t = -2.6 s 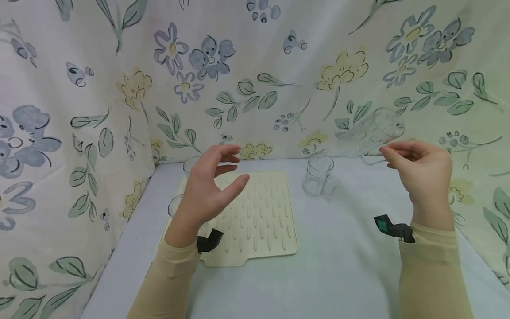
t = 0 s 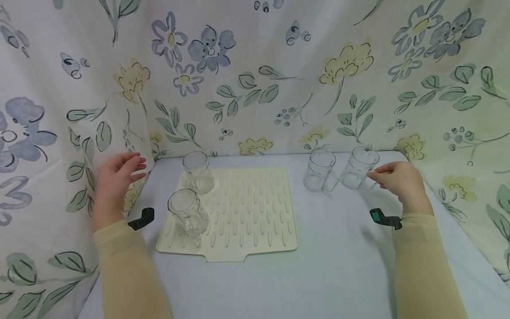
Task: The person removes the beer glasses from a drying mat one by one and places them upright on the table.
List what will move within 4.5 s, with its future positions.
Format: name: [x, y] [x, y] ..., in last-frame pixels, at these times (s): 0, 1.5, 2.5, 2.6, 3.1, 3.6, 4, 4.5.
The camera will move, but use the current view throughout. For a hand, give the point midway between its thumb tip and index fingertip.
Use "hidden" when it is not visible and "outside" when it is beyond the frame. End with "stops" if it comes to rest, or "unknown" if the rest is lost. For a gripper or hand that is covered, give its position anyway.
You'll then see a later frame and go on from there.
left hand: [138, 156] [174, 184] stops
right hand: [375, 176] [396, 132] [260, 123] [246, 127] [209, 146] [201, 155] [195, 160] [198, 166]

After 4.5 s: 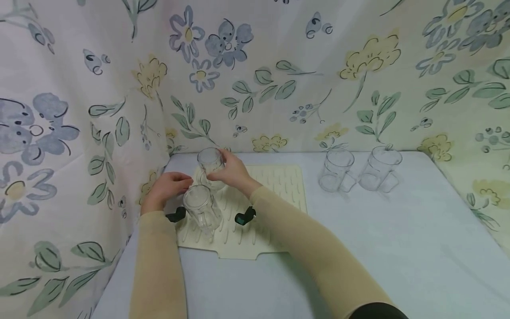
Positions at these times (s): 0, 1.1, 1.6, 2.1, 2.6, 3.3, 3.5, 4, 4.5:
clear glass beer mug: [212, 168] [211, 159] [219, 144] [233, 133] [247, 132] [277, 133] [284, 135] [303, 141] [313, 141]
right hand: [212, 162] [210, 158] [217, 145] [230, 135] [245, 135] [272, 135] [280, 137] [299, 143] [308, 144]

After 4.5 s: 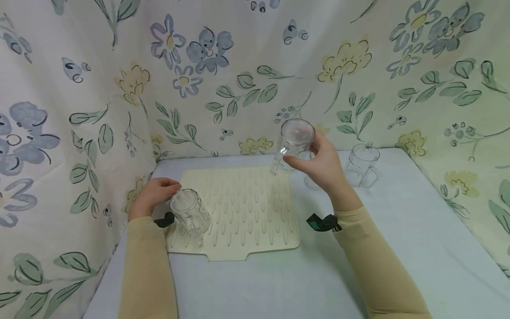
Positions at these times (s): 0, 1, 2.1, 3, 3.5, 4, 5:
clear glass beer mug: [295, 142] [300, 143] [297, 146] [280, 157] [267, 165] [256, 174] [248, 180]
left hand: [177, 186] [162, 171] [141, 143] [187, 146] [219, 157] [239, 166] [257, 178]
right hand: [290, 144] [294, 145] [292, 148] [276, 158] [264, 169] [254, 179] [248, 185]

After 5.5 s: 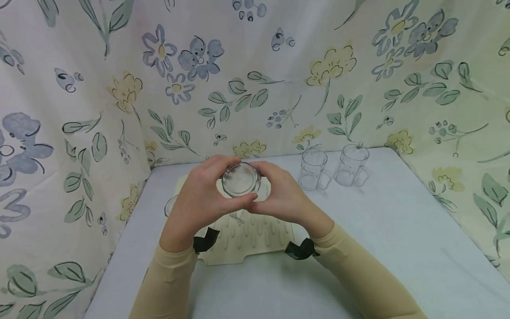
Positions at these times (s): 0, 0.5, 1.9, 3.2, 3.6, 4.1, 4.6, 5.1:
clear glass beer mug: [241, 182] [242, 179] [241, 158] [243, 152] [247, 147] [255, 141] [268, 137] [294, 130]
left hand: [248, 181] [247, 180] [226, 163] [225, 161] [227, 158] [218, 156] [178, 145] [153, 141]
right hand: [242, 186] [245, 182] [284, 148] [263, 167] [267, 162] [277, 158] [293, 152] [322, 146]

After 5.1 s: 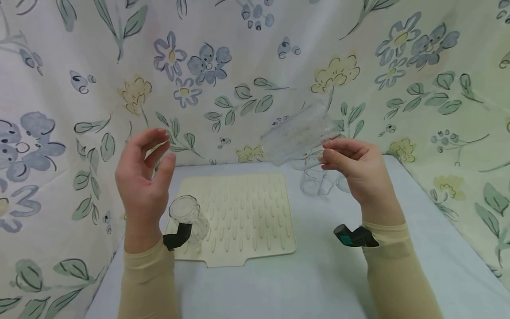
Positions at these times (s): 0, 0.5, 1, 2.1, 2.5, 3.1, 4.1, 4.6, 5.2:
clear glass beer mug: [299, 135] [336, 139] [364, 152] [381, 193] [375, 200] [372, 203] [370, 204] [369, 203] [361, 205]
left hand: [163, 142] [163, 141] [157, 139] [141, 139] [138, 138] [138, 143] [158, 165] [170, 172] [176, 179]
right hand: [326, 151] [366, 157] [393, 167] [405, 206] [400, 212] [397, 216] [396, 221] stops

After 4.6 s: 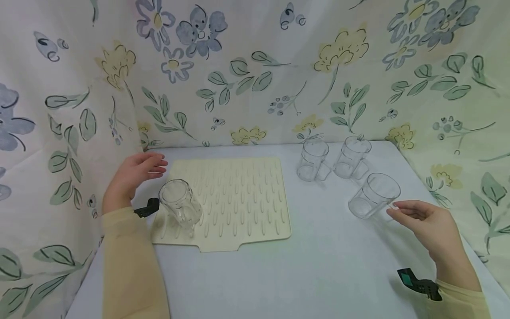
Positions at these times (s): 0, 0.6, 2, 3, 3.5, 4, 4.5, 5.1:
left hand: [160, 156] [166, 163] [170, 174] stops
right hand: [393, 210] [391, 210] [344, 142] [293, 143] [259, 151] [226, 162] [210, 172] [192, 186]

